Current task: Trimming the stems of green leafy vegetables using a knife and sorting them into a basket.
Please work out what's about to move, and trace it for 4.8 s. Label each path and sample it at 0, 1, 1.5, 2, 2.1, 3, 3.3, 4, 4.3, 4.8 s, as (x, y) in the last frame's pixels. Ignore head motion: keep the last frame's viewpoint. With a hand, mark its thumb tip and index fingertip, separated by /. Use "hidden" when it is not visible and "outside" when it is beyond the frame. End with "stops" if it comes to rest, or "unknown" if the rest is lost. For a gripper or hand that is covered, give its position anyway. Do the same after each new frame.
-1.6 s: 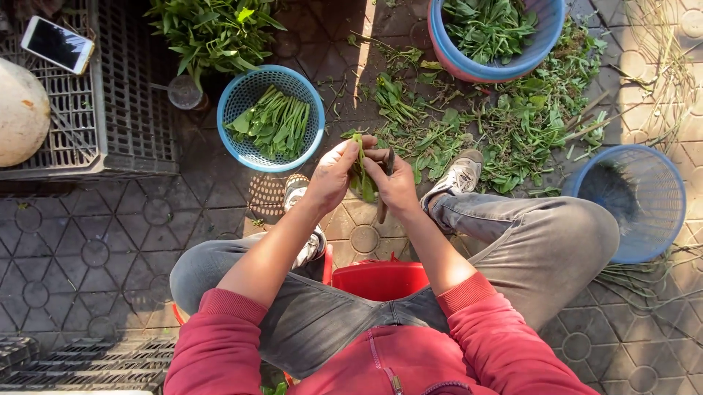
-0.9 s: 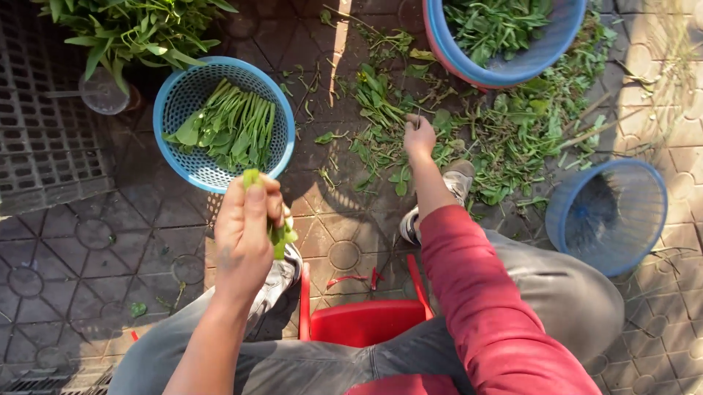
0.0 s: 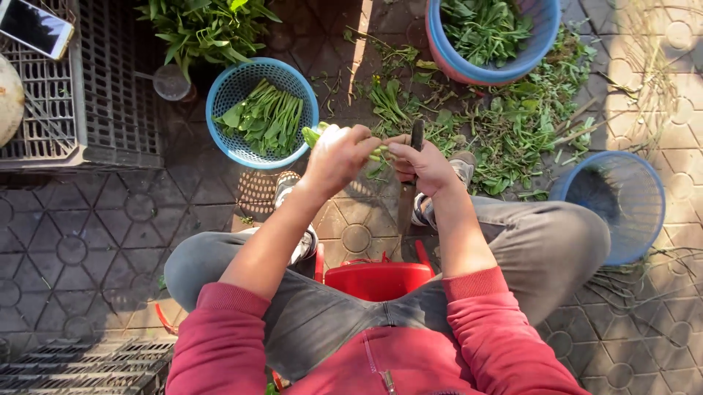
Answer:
knife with dark handle: (410, 181) (397, 200) (385, 190) (374, 168) (372, 169) (365, 167) (385, 166) (399, 140) (390, 177) (411, 207)
bunch of trimmed green stems: (330, 140) (344, 194) (355, 173) (356, 165) (356, 165) (348, 161) (324, 131) (277, 125) (302, 127) (343, 160)
leafy green sprig: hidden hidden hidden hidden hidden (389, 93) (389, 93) (376, 114) (342, 171) (362, 154)
left hand: (373, 149)/(371, 148) (373, 184)/(372, 185) (358, 136)/(368, 136) (356, 139)/(367, 127) (358, 139)/(371, 125) (352, 141)/(365, 133) (331, 116)/(342, 128) (275, 105)/(291, 112) (320, 120)/(324, 123) (365, 164)/(353, 163)
right hand: (389, 146)/(385, 142) (394, 143)/(385, 150) (361, 158)/(369, 150) (358, 157)/(353, 151) (355, 158)/(352, 152) (349, 157)/(343, 150) (367, 120)/(357, 137) (388, 140)/(392, 140) (375, 174)/(376, 176) (399, 137)/(384, 145)

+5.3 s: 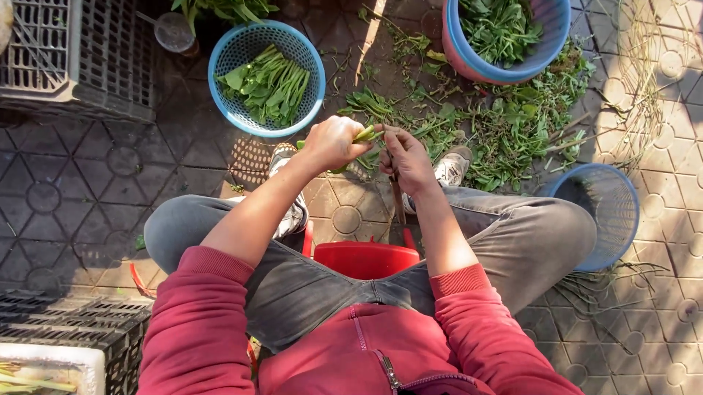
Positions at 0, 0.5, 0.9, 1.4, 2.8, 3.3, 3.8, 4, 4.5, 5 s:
knife with dark handle: (397, 192) (384, 179) (398, 153) (411, 149) (390, 139) (395, 175) (386, 183) (385, 184) (380, 197) (401, 186)
bunch of trimmed green stems: (354, 143) (354, 144) (347, 134) (356, 137) (320, 121) (316, 112) (332, 120) (333, 124) (337, 151) (354, 165)
left hand: (369, 146)/(360, 146) (378, 125)/(374, 133) (361, 104)/(369, 109) (372, 117)/(376, 129) (355, 135)/(346, 131) (351, 113)/(341, 120) (367, 121)/(365, 123) (369, 124)/(367, 128) (364, 155)/(357, 157) (376, 170)/(369, 171)
right hand: (388, 134)/(378, 129) (370, 139)/(378, 129) (369, 134)/(372, 124) (390, 107)/(385, 103) (374, 140)/(374, 134) (399, 125)/(381, 127) (388, 129)/(380, 121) (389, 127)/(381, 125) (374, 132)/(374, 142) (415, 130)/(409, 141)

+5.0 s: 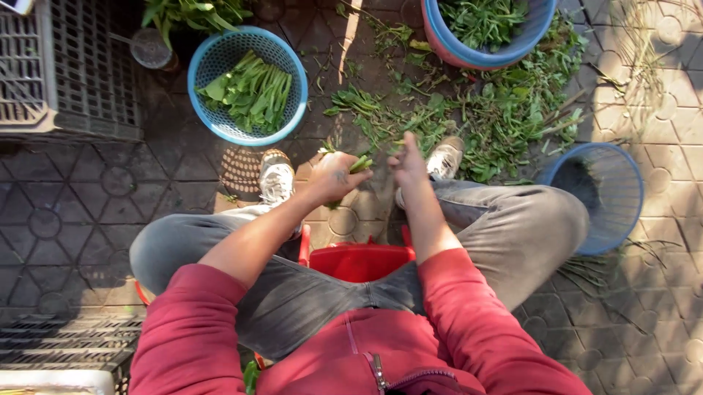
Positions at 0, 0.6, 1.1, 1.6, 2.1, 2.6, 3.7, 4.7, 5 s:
knife with dark handle: (395, 187) (373, 175) (367, 181) (384, 203) (384, 182) (399, 183) (370, 178) (382, 171) (388, 120)
bunch of trimmed green stems: (344, 171) (329, 149) (336, 151) (255, 82) (248, 92) (330, 128) (331, 145) (246, 91) (228, 103)
green sprig with yellow flowers: hidden hidden hidden (345, 154) (342, 146) (351, 124) hidden hidden hidden
left hand: (366, 174)/(360, 175) (345, 121)/(348, 120) (351, 127)/(359, 125) (254, 58)/(278, 64) (281, 72)/(281, 63) (355, 130)/(346, 132) (351, 119)/(351, 118) (245, 59)/(261, 65) (228, 79)/(243, 80)
right hand: (405, 128)/(400, 140) (343, 147)/(349, 137) (341, 145)/(343, 139) (376, 158)/(375, 154) (362, 153)/(364, 155) (405, 118)/(381, 129) (343, 138)/(348, 133) (391, 128)/(393, 138) (383, 119)/(386, 112)

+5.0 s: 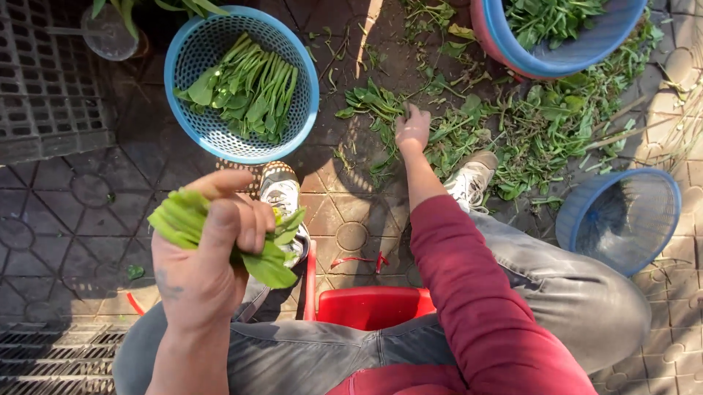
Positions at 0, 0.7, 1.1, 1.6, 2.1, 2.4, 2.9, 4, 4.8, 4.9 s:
knife with dark handle: (408, 115) (428, 214) (409, 239) (405, 226) (436, 206) (392, 231) (395, 224) (401, 202) (397, 237) (397, 237)
bunch of trimmed green stems: (228, 234) (334, 171) (323, 177) (333, 181) (327, 184) (348, 200) (345, 212) (294, 160) (340, 201) (340, 203)
left hand: (226, 206)/(246, 181) (376, 189)/(371, 182) (365, 184)/(357, 187) (376, 193)/(366, 199) (368, 189)/(359, 186) (381, 177)/(375, 178) (369, 183)/(372, 173) (338, 170)/(336, 170) (374, 198)/(366, 209) (377, 204)/(367, 212)
right hand: (402, 115)/(405, 105) (402, 185)/(400, 176) (404, 193)/(396, 161) (421, 173)/(403, 166) (420, 171)/(421, 168) (366, 200)/(375, 178) (365, 213)/(364, 203) (373, 171)/(378, 179) (389, 183)/(378, 169) (390, 181)/(381, 172)

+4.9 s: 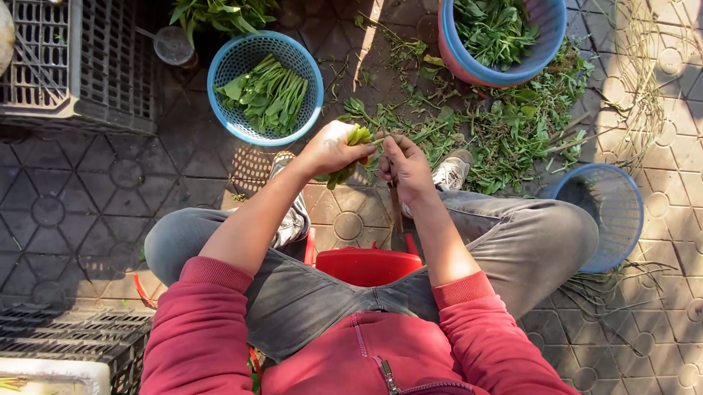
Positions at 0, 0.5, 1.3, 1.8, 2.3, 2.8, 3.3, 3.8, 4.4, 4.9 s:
knife with dark handle: (393, 192) (385, 199) (399, 175) (387, 171) (432, 125) (392, 131) (412, 155) (389, 183) (387, 186) (393, 175)
bunch of trimmed green stems: (346, 151) (347, 165) (347, 155) (348, 149) (291, 88) (254, 85) (326, 114) (329, 130) (355, 148) (351, 152)
left hand: (376, 152)/(367, 160) (381, 163)/(369, 172) (372, 133)/(365, 138) (369, 122)/(369, 124) (309, 66)/(326, 78) (272, 67)/(279, 72) (364, 125)/(362, 129) (362, 138)/(349, 138) (383, 155)/(378, 157) (381, 130)/(373, 131)
right hand: (386, 138)/(379, 137) (383, 136)/(378, 147) (373, 144)/(386, 134) (364, 147)/(363, 140) (415, 119)/(416, 116) (378, 138)/(386, 128) (380, 137)/(379, 134) (388, 137)/(383, 117) (401, 124)/(386, 127) (368, 140)/(374, 136)

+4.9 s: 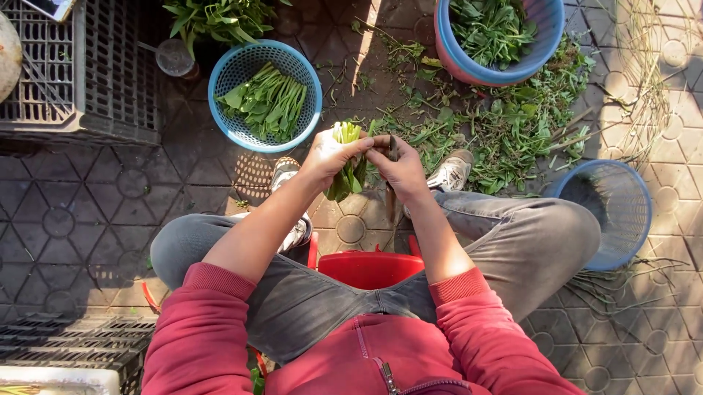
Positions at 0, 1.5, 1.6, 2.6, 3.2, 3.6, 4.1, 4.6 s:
knife with dark handle: (391, 181) (402, 179) (402, 172) (308, 75) (371, 195) (372, 197) (371, 189) (328, 122)
bunch of trimmed green stems: (348, 160) (347, 169) (354, 176) (271, 72) (286, 113) (289, 117) (290, 112) (287, 111)
left hand: (377, 138)/(369, 138) (370, 148)/(369, 152) (382, 164)/(378, 167) (276, 101)/(256, 68) (293, 109)/(278, 96) (299, 110)/(277, 97) (290, 98)/(279, 91) (270, 89)/(269, 95)
right hand: (364, 147)/(371, 143) (381, 139)/(377, 142) (370, 140)/(370, 126) (265, 27)/(267, 37) (370, 156)/(356, 171) (376, 159)/(360, 172) (373, 151)/(358, 164) (312, 109)/(307, 113)

